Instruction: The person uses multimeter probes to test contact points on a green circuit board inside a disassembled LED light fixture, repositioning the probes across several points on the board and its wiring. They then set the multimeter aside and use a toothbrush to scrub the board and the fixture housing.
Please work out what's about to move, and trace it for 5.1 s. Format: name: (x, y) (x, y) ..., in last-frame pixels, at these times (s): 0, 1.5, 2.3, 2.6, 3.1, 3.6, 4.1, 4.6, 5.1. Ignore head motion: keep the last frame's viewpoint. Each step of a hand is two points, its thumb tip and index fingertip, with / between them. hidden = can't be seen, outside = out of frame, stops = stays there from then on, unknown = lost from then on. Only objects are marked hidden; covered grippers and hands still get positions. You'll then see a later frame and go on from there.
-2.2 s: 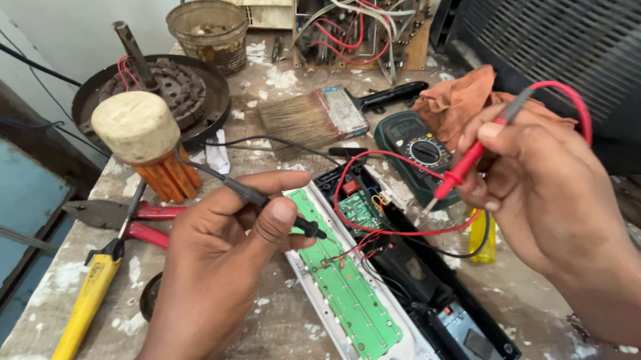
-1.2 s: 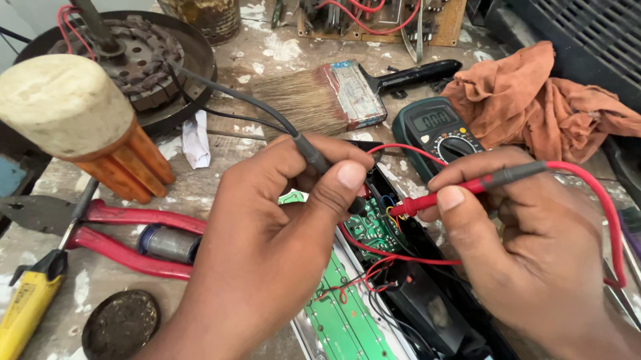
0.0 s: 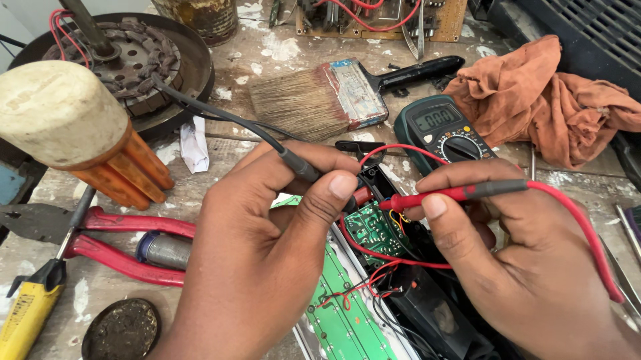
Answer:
black multimeter probe: (316, 177) (310, 185) (312, 184) (312, 184) (318, 184) (329, 185) (329, 183) (321, 191) (332, 210)
red multimeter probe: (453, 195) (443, 204) (437, 211) (434, 214) (436, 217) (446, 228) (446, 231) (474, 216) (476, 226)
left hand: (347, 178)/(354, 170) (345, 187)/(347, 180) (347, 188)/(349, 182) (347, 188)/(349, 182) (352, 189)/(351, 178) (357, 188)/(362, 179) (359, 187)/(361, 178) (355, 195)/(353, 186) (375, 222)/(374, 209)
right hand: (437, 209)/(425, 206) (425, 220)/(412, 207) (422, 226)/(413, 207) (418, 228)/(408, 210) (422, 228)/(412, 212) (426, 242)/(424, 217) (426, 244)/(425, 218) (455, 228)/(443, 209) (458, 242)/(443, 232)

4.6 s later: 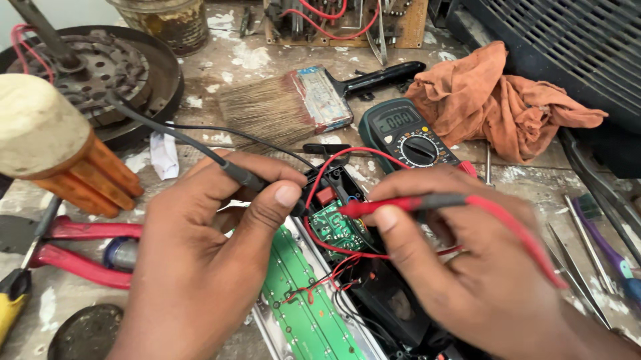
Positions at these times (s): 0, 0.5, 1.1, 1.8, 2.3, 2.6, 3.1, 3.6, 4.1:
black multimeter probe: (262, 187) (263, 202) (270, 205) (278, 207) (278, 205) (272, 203) (264, 197) (262, 196) (281, 214)
red multimeter probe: (403, 205) (405, 214) (398, 212) (398, 214) (397, 216) (392, 223) (400, 227) (410, 219) (470, 137)
left hand: (292, 189)/(294, 182) (299, 211)/(304, 201) (303, 215)/(305, 207) (314, 219)/(314, 212) (314, 218)/(314, 214) (304, 213)/(309, 200) (300, 205)/(301, 191) (300, 201)/(301, 189) (313, 229)/(312, 202)
right hand: (385, 217)/(378, 200) (390, 230)/(379, 221) (384, 228)/(375, 218) (381, 226)/(377, 215) (381, 224)/(377, 215) (376, 232)/(372, 205) (378, 234)/(376, 209) (396, 226)/(392, 202) (456, 146)/(434, 132)

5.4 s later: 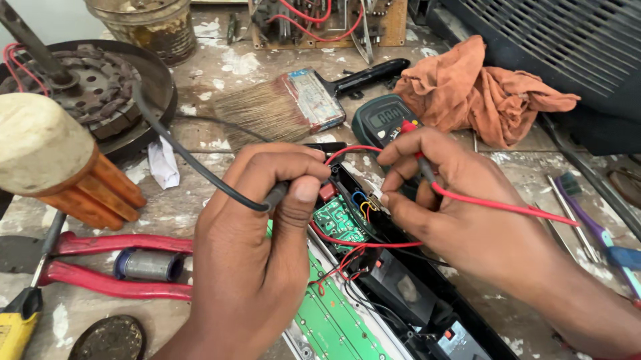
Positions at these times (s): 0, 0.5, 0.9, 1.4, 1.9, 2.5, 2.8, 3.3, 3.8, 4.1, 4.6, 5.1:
black multimeter probe: (280, 190) (328, 169) (312, 137) (321, 136) (320, 147) (306, 157) (300, 160) (291, 174) (319, 188) (342, 186) (337, 186) (332, 188)
red multimeter probe: (420, 157) (422, 154) (428, 159) (443, 159) (434, 167) (444, 149) (432, 162) (424, 168) (431, 169) (435, 168) (413, 172) (413, 170)
small metal connector with wires: (375, 201) (377, 195) (384, 193) (401, 194) (398, 195) (399, 194) (384, 196) (380, 196) (372, 196) (380, 196) (371, 197) (372, 190)
left hand: (316, 172)/(318, 169) (347, 175)/(334, 173) (340, 140)/(336, 127) (350, 132)/(348, 115) (345, 146)/(347, 118) (332, 160)/(342, 135) (325, 166)/(338, 143) (317, 160)/(332, 151) (341, 197)/(346, 179) (365, 202)/(368, 187) (334, 194)/(353, 180) (353, 201)/(348, 177)
right hand: (391, 208)/(385, 162) (391, 201)/(389, 163) (399, 199)/(401, 165) (413, 197)/(414, 160) (415, 202)/(409, 164) (420, 196)/(410, 151) (411, 190)/(400, 159) (395, 203)/(388, 164) (391, 208)/(387, 172) (400, 195)/(397, 172) (384, 205)/(383, 175) (379, 203)/(384, 191)

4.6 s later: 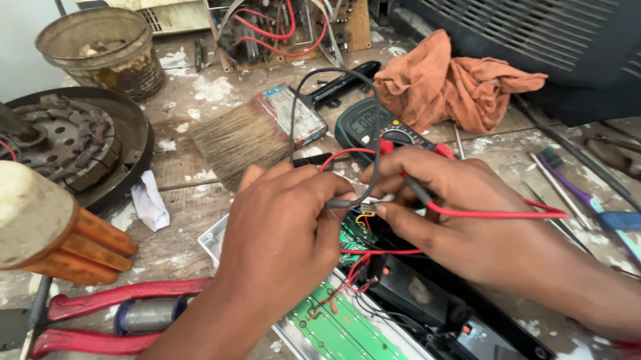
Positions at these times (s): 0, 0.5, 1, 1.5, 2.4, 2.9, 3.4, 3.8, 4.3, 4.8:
black multimeter probe: (333, 204) (329, 207) (332, 231) (336, 250) (230, 169) (313, 203) (312, 193) (304, 192) (313, 209) (317, 208)
red multimeter probe: (406, 177) (405, 176) (404, 184) (410, 182) (412, 179) (449, 225) (522, 236) (525, 242) (472, 248) (449, 241)
small metal connector with wires: (368, 207) (371, 200) (372, 201) (382, 205) (373, 208) stops
left hand: (332, 212)/(348, 196) (352, 217)/(343, 194) (332, 239)/(341, 225) (336, 263)/(350, 250) (253, 155)/(290, 161) (308, 177)/(334, 193) (346, 204)/(335, 188) (335, 203)/(333, 193) (333, 212)/(333, 203) (332, 215)/(329, 202)
right hand: (382, 215)/(377, 185) (377, 213)/(380, 200) (386, 215)/(364, 192) (382, 212)/(379, 197) (390, 197)/(364, 154) (408, 239)/(407, 191) (498, 237)/(468, 213) (505, 237)/(504, 224) (453, 248)/(453, 234) (428, 245)/(430, 229)

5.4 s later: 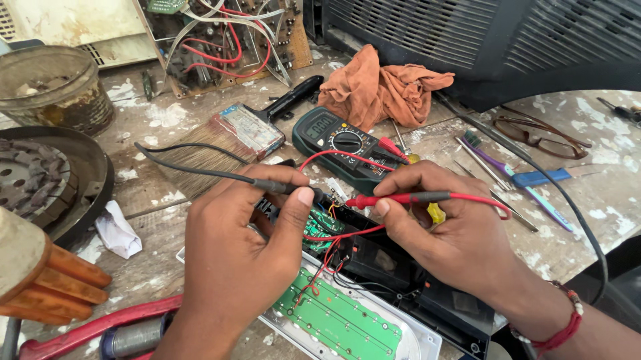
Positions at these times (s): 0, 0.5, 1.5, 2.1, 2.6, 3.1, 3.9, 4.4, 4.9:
black multimeter probe: (288, 189) (289, 189) (290, 190) (294, 189) (288, 189) (274, 197) (222, 209) (267, 211) (305, 239)
red multimeter probe: (398, 200) (398, 199) (399, 199) (403, 197) (413, 196) (412, 223) (413, 209) (403, 173) (407, 159)
black rectangular battery: (381, 262) (381, 262) (381, 262) (381, 262) (381, 262) (386, 263) (389, 247) (387, 210) (397, 207)
left hand: (304, 191)/(300, 181) (307, 192)/(302, 181) (307, 193)/(302, 185) (309, 192)/(304, 181) (305, 188)/(301, 182) (297, 198)/(293, 192) (240, 205)/(251, 226) (278, 220)/(276, 241) (326, 279)/(309, 257)
right hand: (385, 205)/(384, 195) (382, 207)/(383, 195) (385, 204)/(385, 191) (387, 202)/(386, 192) (400, 198)/(399, 188) (375, 297)/(372, 214) (382, 290)/(373, 204) (383, 252)/(359, 167) (394, 238)/(370, 158)

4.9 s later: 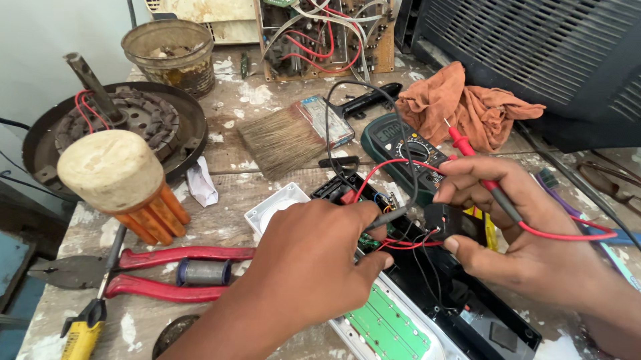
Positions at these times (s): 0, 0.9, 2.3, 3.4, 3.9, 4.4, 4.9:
red multimeter probe: (484, 177) (486, 187) (462, 202) (452, 213) (454, 211) (458, 211) (461, 211)
black rectangular battery: (454, 224) (450, 236) (444, 242) (426, 248) stops
left hand: (381, 266)/(368, 243) (404, 249)/(396, 241) (404, 234)/(401, 225) (398, 234)/(393, 224) (395, 235)/(389, 231) (400, 229)/(401, 227) (400, 242)/(390, 239)
right hand: (451, 248)/(447, 169) (450, 255)/(450, 180) (435, 269)/(430, 225) (421, 271)/(427, 239) (425, 265)/(426, 229) (424, 268)/(427, 231) (436, 255)/(429, 228)

